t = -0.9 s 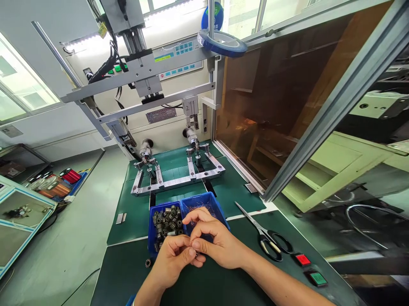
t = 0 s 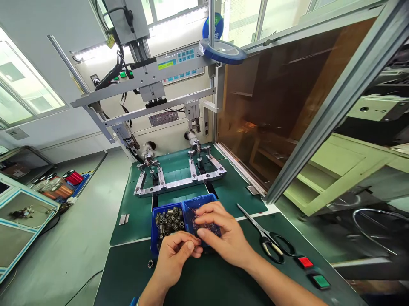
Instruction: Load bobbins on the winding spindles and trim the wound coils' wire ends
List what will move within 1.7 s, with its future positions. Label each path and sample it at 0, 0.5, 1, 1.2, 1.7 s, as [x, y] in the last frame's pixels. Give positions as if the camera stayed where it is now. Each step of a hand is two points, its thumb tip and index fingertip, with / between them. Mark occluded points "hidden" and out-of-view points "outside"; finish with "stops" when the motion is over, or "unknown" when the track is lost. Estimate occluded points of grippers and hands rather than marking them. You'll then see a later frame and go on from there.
black-handled scissors: [265, 235] [266, 236] [267, 250] [244, 249] [239, 244]
left hand: [193, 241]/[197, 247] [185, 234]/[190, 237] [192, 233]/[196, 239] [205, 236]/[205, 243] [212, 232]/[208, 238]
right hand: [200, 229]/[197, 224] [273, 245]/[270, 238] [280, 258]/[261, 239] [260, 260]/[238, 242] [248, 250]/[234, 240]

